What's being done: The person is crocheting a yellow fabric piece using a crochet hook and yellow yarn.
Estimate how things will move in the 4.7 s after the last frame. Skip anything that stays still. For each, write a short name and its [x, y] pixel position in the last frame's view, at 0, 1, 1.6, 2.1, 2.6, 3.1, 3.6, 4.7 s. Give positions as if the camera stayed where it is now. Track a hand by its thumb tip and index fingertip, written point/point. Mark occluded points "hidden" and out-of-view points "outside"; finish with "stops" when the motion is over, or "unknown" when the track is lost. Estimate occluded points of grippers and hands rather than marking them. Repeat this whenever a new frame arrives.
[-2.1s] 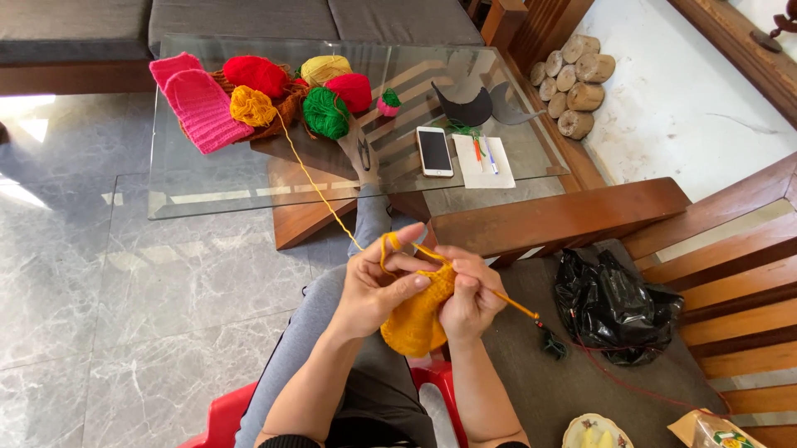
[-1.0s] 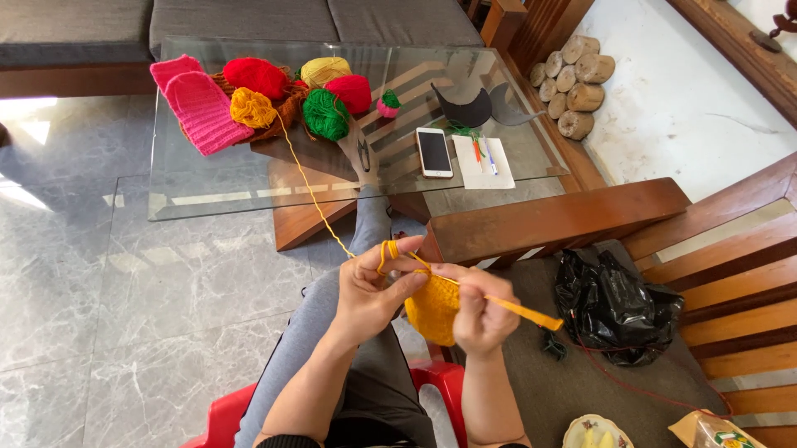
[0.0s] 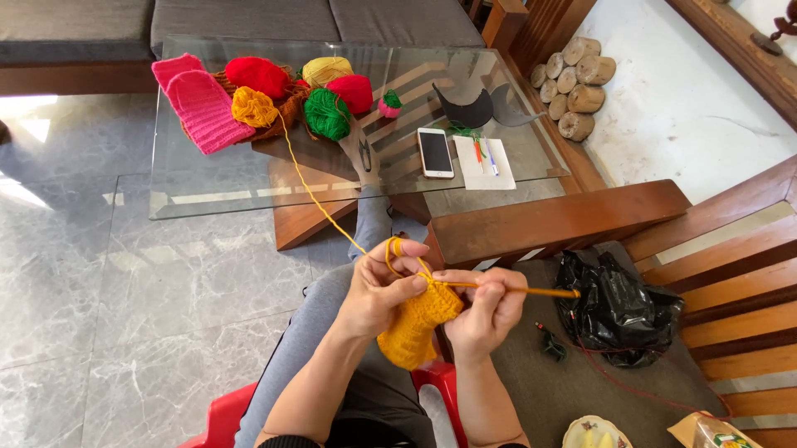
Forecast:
orange crochet hook: [508, 289] [498, 283] [454, 317] [496, 303] [503, 288] [505, 281] [479, 277] [510, 289]
left hand: [428, 283]/[422, 244] [407, 295]/[400, 207] [433, 293]/[375, 215] [429, 285]/[379, 209] [425, 291]/[420, 234] [429, 280]/[413, 228] [437, 282]/[409, 218] [426, 283]/[416, 225]
right hand: [499, 282]/[481, 291] [486, 278]/[470, 282] [433, 292]/[436, 285] [485, 291]/[471, 285] [498, 285]/[483, 285] [497, 276]/[481, 279] [453, 263]/[446, 263] [507, 285]/[485, 279]

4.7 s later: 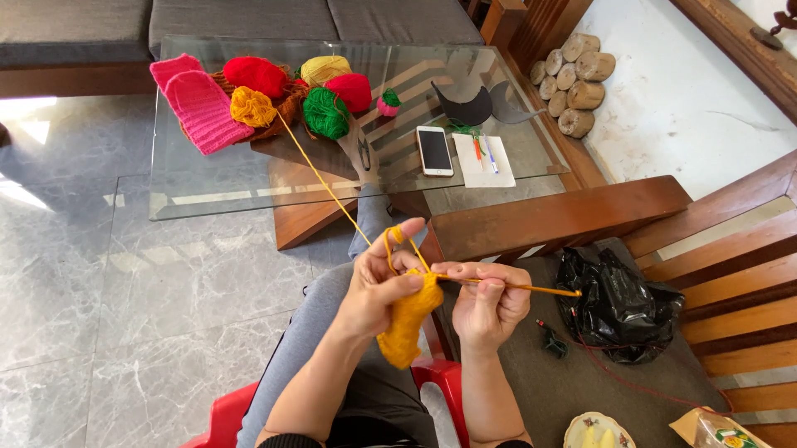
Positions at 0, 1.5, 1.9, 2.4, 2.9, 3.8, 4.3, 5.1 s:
yellow crocheted fabric piece: [407, 321] [371, 316] [366, 319] [381, 319] [395, 321] [368, 359] [408, 322] [393, 292]
orange crochet hook: [508, 285] [371, 231] [374, 240] [378, 253] [424, 261] [394, 267] [519, 264] [461, 210]
left hand: [424, 280]/[414, 223] [345, 246]/[341, 242] [330, 252]/[341, 257] [354, 263]/[348, 254] [384, 263]/[382, 256] [349, 281]/[346, 273] [457, 263]/[448, 247] [410, 228]/[406, 217]
right hand: [505, 281]/[483, 276] [621, 386]/[614, 380] outside [593, 441]/outside [579, 445]/outside outside [485, 304]/[494, 218] unknown

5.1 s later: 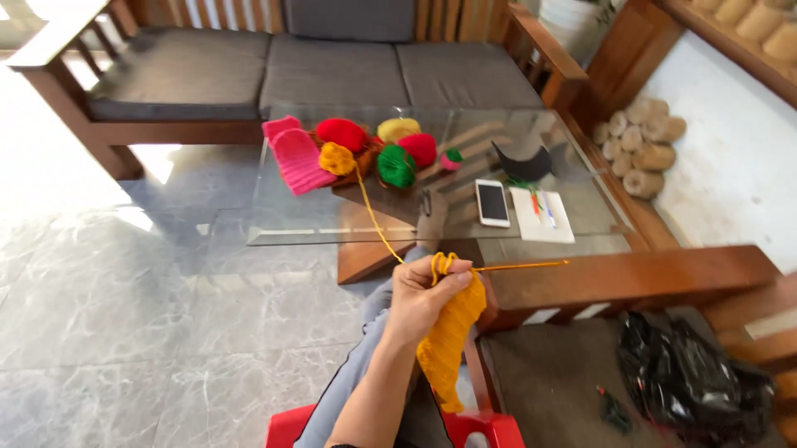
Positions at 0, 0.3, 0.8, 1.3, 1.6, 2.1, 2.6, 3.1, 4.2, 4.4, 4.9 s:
yellow crocheted fabric piece: [451, 333] [443, 330] [442, 332] [472, 347] [476, 356] [480, 344] [481, 345] [488, 340] [473, 372] [480, 364] [473, 380]
orange crochet hook: [518, 265] [501, 256] [507, 275] [550, 321] [551, 313] [555, 327] [561, 311] [554, 342] [562, 372] [568, 372] [559, 343]
left hand: [470, 277]/[466, 267] [460, 270]/[454, 258] [454, 283]/[454, 274] [495, 321]/[486, 283] [492, 320]/[478, 263] [489, 318]/[484, 284] [487, 316]/[484, 287] [484, 306]/[487, 287] [496, 324]/[493, 287] [494, 318]/[492, 297] [500, 323]/[497, 303]

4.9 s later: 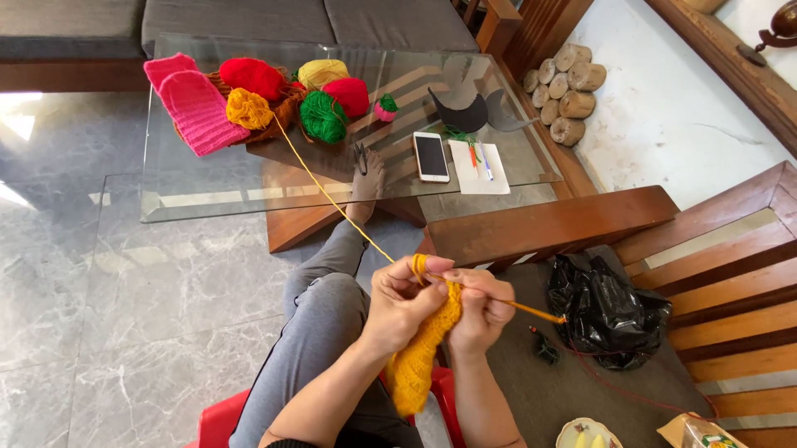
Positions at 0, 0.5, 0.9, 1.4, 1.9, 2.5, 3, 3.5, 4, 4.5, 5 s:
yellow crocheted fabric piece: [421, 348] [441, 343] [426, 326] [420, 339] [403, 324] [406, 333] [411, 329] [403, 326] [389, 330] [409, 344] [420, 308]
orange crochet hook: [506, 301] [511, 288] [500, 314] [459, 307] [504, 311] [508, 291] [502, 287] [502, 308] [501, 331] [490, 288] [506, 282]
left hand: [446, 286]/[443, 265] [437, 293]/[421, 289] [446, 290]/[429, 242] [434, 284]/[425, 244] [426, 285]/[423, 254] [431, 292]/[430, 281] [430, 277]/[413, 256] [429, 279]/[411, 253] [422, 281]/[415, 284] [433, 287]/[420, 242] [408, 258]/[381, 208]
right hand: [480, 288]/[470, 286] [501, 286]/[489, 288] [462, 298]/[462, 290] [444, 294]/[444, 289] [486, 297]/[484, 292] [498, 291]/[483, 288] [502, 287]/[487, 282] [490, 301]/[477, 294] [474, 314]/[465, 308] [483, 287]/[469, 286] [500, 277]/[487, 273]

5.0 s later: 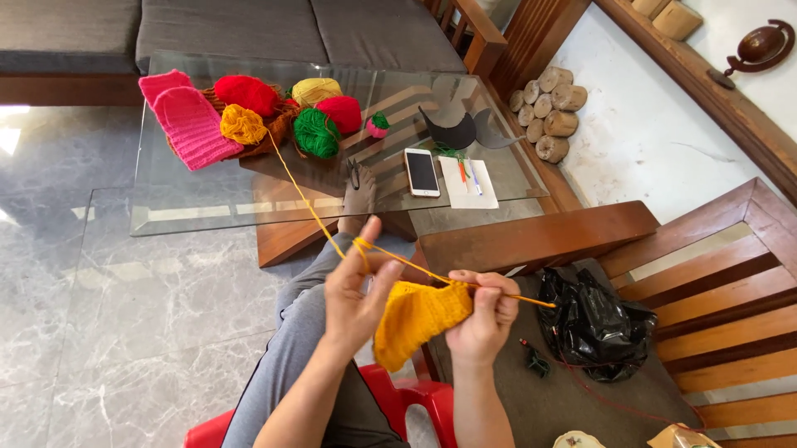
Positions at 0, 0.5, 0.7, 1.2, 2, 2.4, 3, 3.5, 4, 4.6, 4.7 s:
yellow crocheted fabric piece: [415, 319] [419, 338] [421, 336] [415, 352] [405, 336] [395, 343] [396, 358] [417, 329] [422, 344] [394, 340] [391, 343]
orange crochet hook: [498, 292] [493, 313] [481, 319] [465, 319] [488, 321] [500, 331] [499, 309] [490, 302] [487, 305] [490, 292] [492, 296]
left hand: [403, 269]/[377, 220] [432, 306]/[404, 233] [431, 302]/[408, 242] [428, 299]/[420, 272] [426, 300]/[401, 241] [416, 297]/[413, 261] [427, 304]/[419, 270] [432, 302]/[423, 259] [436, 306]/[430, 279] [432, 307]/[427, 286] [431, 306]/[427, 286]
right hand: [493, 288]/[480, 284] [472, 304]/[467, 302] [465, 309]/[464, 304] [439, 300]/[441, 296] [475, 317]/[462, 305] [475, 320]/[472, 316] [492, 311]/[475, 307] [478, 292]/[465, 288] [485, 302]/[475, 297] [497, 293]/[479, 291] [497, 297]/[477, 295]

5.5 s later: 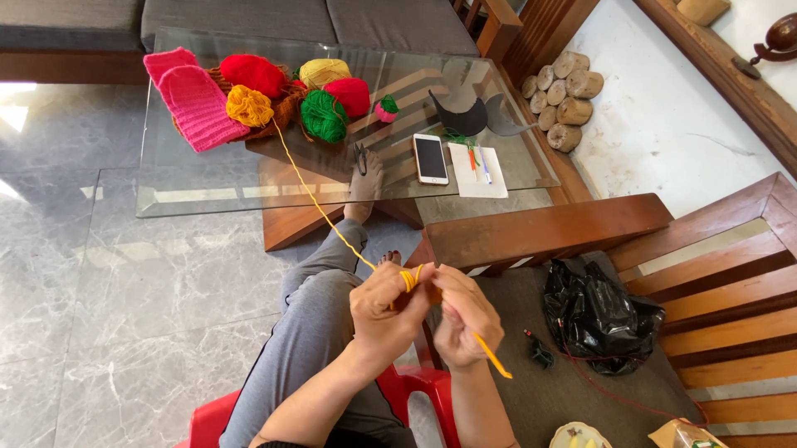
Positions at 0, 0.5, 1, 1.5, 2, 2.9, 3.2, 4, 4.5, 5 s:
yellow crocheted fabric piece: [423, 302] [426, 329] [396, 328] [404, 344] [417, 333] [417, 344] [416, 346] [393, 341] [408, 314] [407, 352]
orange crochet hook: [473, 331] [474, 319] [492, 328] [501, 301] [486, 301] [502, 298] [496, 312] [483, 324] [500, 322] [490, 315]
left hand: [427, 277]/[428, 282] [436, 289]/[431, 261] [425, 283]/[420, 288] [435, 304]/[420, 292] [440, 288]/[395, 213] [406, 266]/[394, 271] [427, 323]/[423, 237] [424, 295]/[407, 232] [417, 294]/[424, 287] [439, 306]/[430, 253]
right hand: [451, 312]/[448, 296] [465, 312]/[463, 303] [474, 318]/[470, 305] [499, 301]/[482, 299] [464, 284]/[456, 281] [501, 298]/[485, 296] [484, 311]/[475, 302] [467, 315]/[458, 302] [482, 318]/[476, 303] [474, 308]/[462, 299]

